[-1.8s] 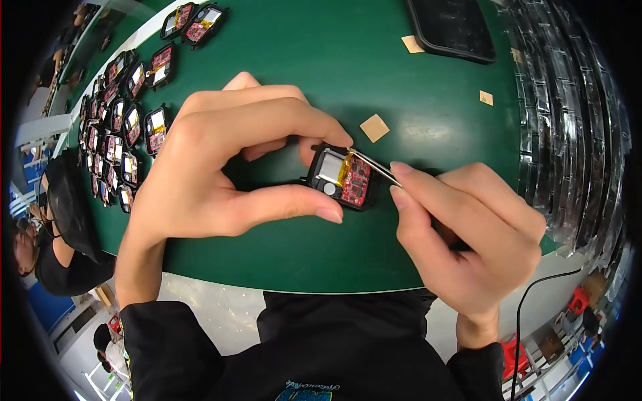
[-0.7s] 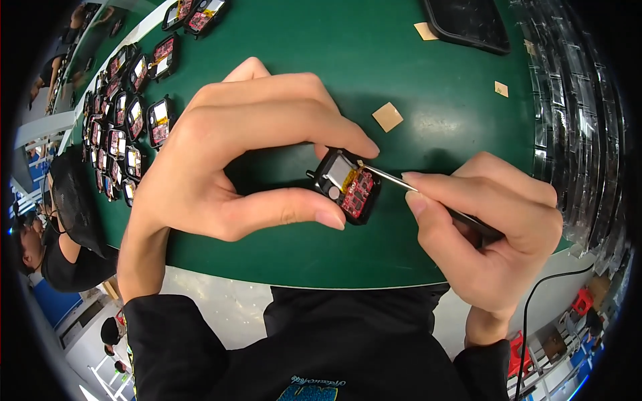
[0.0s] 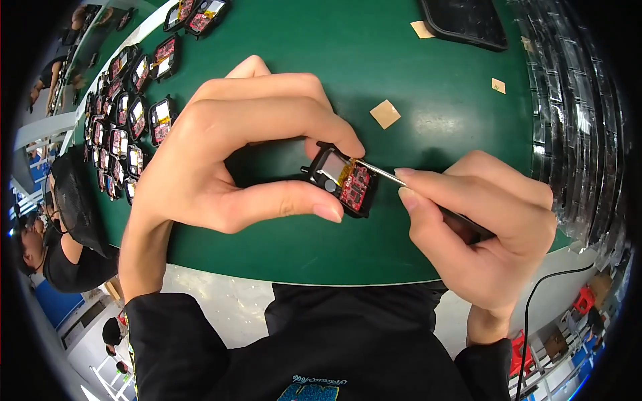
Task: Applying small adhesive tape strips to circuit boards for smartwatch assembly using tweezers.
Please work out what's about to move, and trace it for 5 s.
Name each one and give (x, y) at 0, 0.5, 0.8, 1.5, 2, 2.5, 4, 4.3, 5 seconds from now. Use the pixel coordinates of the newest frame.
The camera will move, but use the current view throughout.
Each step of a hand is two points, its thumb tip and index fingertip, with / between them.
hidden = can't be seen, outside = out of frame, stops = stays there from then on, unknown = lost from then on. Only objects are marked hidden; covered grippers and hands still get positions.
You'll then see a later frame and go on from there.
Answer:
metal tweezers: (421, 193) (447, 171) (451, 173) (413, 156) (431, 161) (431, 164) (436, 183) (431, 182) (411, 169)
black smartwatch case with red circuit board: (344, 180) (344, 168) (333, 162) hidden hidden hidden hidden hidden hidden
black smartwatch case with red circuit board: hidden hidden hidden hidden hidden outside (352, 158) (353, 164) (354, 156)
left hand: (326, 236)/(335, 146) (324, 206)/(349, 136) (324, 195)/(342, 133) unknown
right hand: (420, 195)/(409, 172) (438, 173)/(442, 147) (436, 173)/(442, 148) (408, 164)/(406, 135) (424, 163)/(423, 139) (422, 165)/(424, 143) (430, 185)/(428, 166) (424, 180)/(419, 161) (425, 182)/(418, 151)

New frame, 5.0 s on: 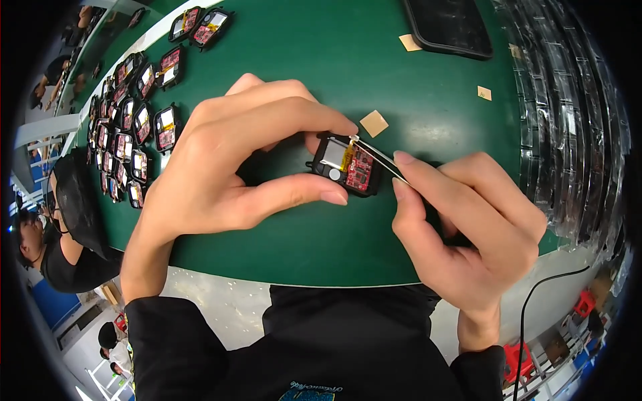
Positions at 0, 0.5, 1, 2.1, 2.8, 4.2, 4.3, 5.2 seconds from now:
metal tweezers: (399, 175) (412, 182) (417, 195) (411, 201) (411, 189) (408, 187) (409, 187) (449, 176)
black smartwatch case with red circuit board: (346, 164) (341, 172) (338, 178) (334, 182) (287, 113) hidden hidden hidden
black smartwatch case with red circuit board: hidden hidden hidden hidden hidden outside outside (353, 152)
left hand: (330, 220)/(339, 129) (322, 222)/(334, 132) (318, 233)/(333, 141) (316, 221)/(331, 148) (309, 158)/(303, 60) outside outside (320, 183)/(337, 116)
right hand: (413, 188)/(405, 159) (415, 190)/(409, 162) (417, 200)/(406, 174) (412, 198)/(402, 180) (399, 187)/(405, 158) (400, 188)/(401, 162) (399, 190)/(399, 163) (435, 170)/(443, 144)

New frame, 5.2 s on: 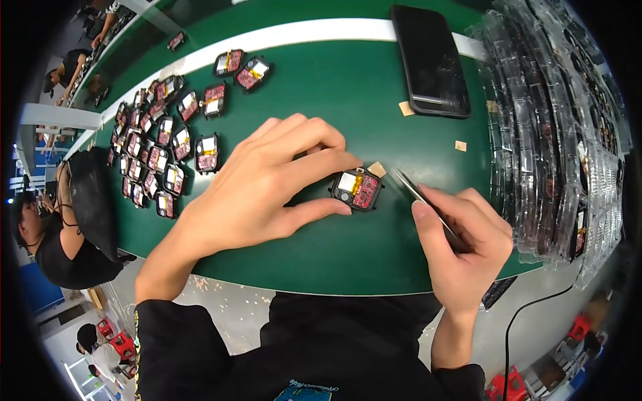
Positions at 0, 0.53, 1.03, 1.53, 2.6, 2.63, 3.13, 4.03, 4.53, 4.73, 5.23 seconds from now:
metal tweezers: (429, 209) (411, 217) (413, 219) (397, 212) (407, 223) (408, 223) (405, 224) (414, 216) (393, 218) (396, 211) (392, 208)
black smartwatch case with red circuit board: (357, 189) (360, 203) (357, 201) (359, 199) (351, 208) (351, 208) (351, 208) (348, 205) (350, 147) (604, 149) (617, 184)
left hand: (331, 212)/(347, 162) (340, 234)/(361, 174) (339, 239)/(354, 171) (341, 237)/(351, 173) (333, 246)/(345, 179) (333, 246)/(346, 179) (336, 243)/(346, 182) (327, 233)/(351, 179) (347, 191)/(361, 109) (577, 177)/(600, 128) (568, 54)/(579, 42)
right hand: (419, 204)/(425, 185) (407, 221)/(405, 203) (410, 220)/(407, 202) (404, 217)/(401, 194) (406, 225)/(400, 207) (406, 225)/(400, 207) (403, 225)/(396, 206) (408, 215)/(411, 195) (388, 217)/(392, 198) (396, 213)/(394, 198) (386, 213)/(386, 193)

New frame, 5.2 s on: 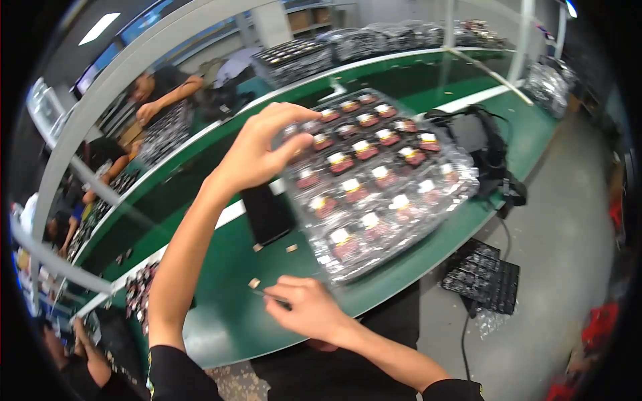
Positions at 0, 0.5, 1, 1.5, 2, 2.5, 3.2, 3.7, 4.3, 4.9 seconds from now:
metal tweezers: (273, 298) (277, 300) (284, 299) (287, 297) (291, 290) (282, 296) (278, 294) (281, 296) (283, 300) (283, 293)
black smartwatch case with red circuit board: hidden (194, 207) (229, 264) (235, 278) (254, 288) (258, 299) (257, 297) (254, 301) (255, 304) (257, 299)
left hand: (307, 142)/(313, 119) (206, 210)/(199, 201) (237, 277)/(235, 249) (247, 289)/(238, 262) (254, 306)/(249, 275) (258, 319)/(253, 287) (260, 319)/(251, 287) (252, 327)/(250, 290) (255, 325)/(252, 294) (260, 316)/(256, 289)
right hand: (270, 301)/(266, 292) (274, 303)/(275, 295) (278, 301)/(276, 292) (284, 299)/(285, 291) (287, 292)/(282, 281) (282, 298)/(273, 290) (285, 297)/(270, 286) (283, 300)/(273, 289) (285, 303)/(274, 293) (279, 294)/(274, 284)

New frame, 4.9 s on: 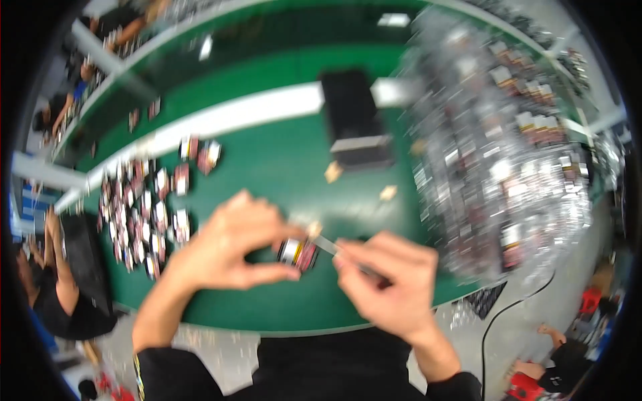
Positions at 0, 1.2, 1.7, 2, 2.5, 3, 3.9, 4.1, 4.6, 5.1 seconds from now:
metal tweezers: (351, 262) (316, 248) (320, 248) (323, 253) (335, 256) (359, 252) (361, 250) (351, 257) (345, 259) (343, 259)
black smartwatch case with red circuit board: (297, 254) (579, 185) (574, 194) (583, 200) stops
black smartwatch case with red circuit board: hidden hidden hidden hidden (182, 94) (284, 202) (284, 235) (298, 256) stops
left hand: (294, 277)/(299, 237) (569, 197)/(577, 165) (566, 192)/(578, 182) (570, 161)/(592, 159) (196, 99)/(184, 84) (283, 212)/(292, 183) (273, 258)/(290, 217) (285, 276)/(299, 233) (286, 285)/(296, 233) (288, 285)/(292, 232)
right hand: (342, 259)/(341, 245) (319, 255)/(317, 247) (320, 256)/(317, 247) (321, 257)/(317, 244) (331, 261)/(329, 248) (352, 249)/(353, 237) (352, 251)/(353, 235) (349, 259)/(345, 245) (340, 259)/(333, 249) (348, 259)/(335, 246)

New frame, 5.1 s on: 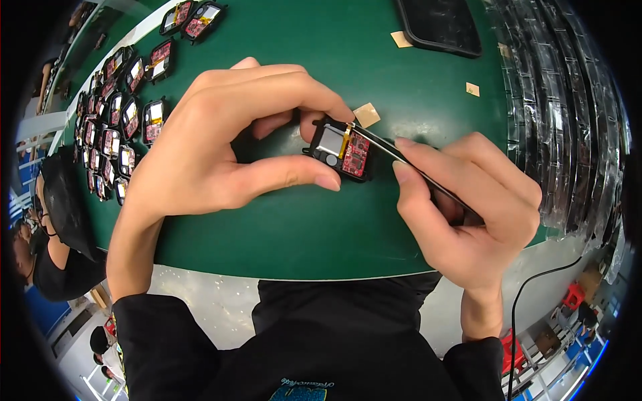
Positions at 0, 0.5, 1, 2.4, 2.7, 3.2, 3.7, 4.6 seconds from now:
metal tweezers: (411, 167) (397, 156) (414, 177) (433, 162) (418, 166) (393, 149) (395, 153) (430, 159)
black smartwatch case with red circuit board: (341, 149) (340, 151) (332, 162) (328, 162) (302, 135) hidden hidden hidden
black smartwatch case with red circuit board: hidden hidden hidden hidden hidden hidden outside (313, 57)
left hand: (318, 200)/(334, 115) (315, 203)/(332, 117) (307, 219)/(326, 127) (311, 204)/(337, 127) (301, 179)/(315, 98) unknown
right hand: (415, 170)/(406, 144) (407, 168)/(399, 142) (410, 180)/(400, 158) (420, 157)/(424, 130) (402, 163)/(411, 137) (392, 153)/(389, 133) (388, 152)/(387, 130) (414, 158)/(419, 136)

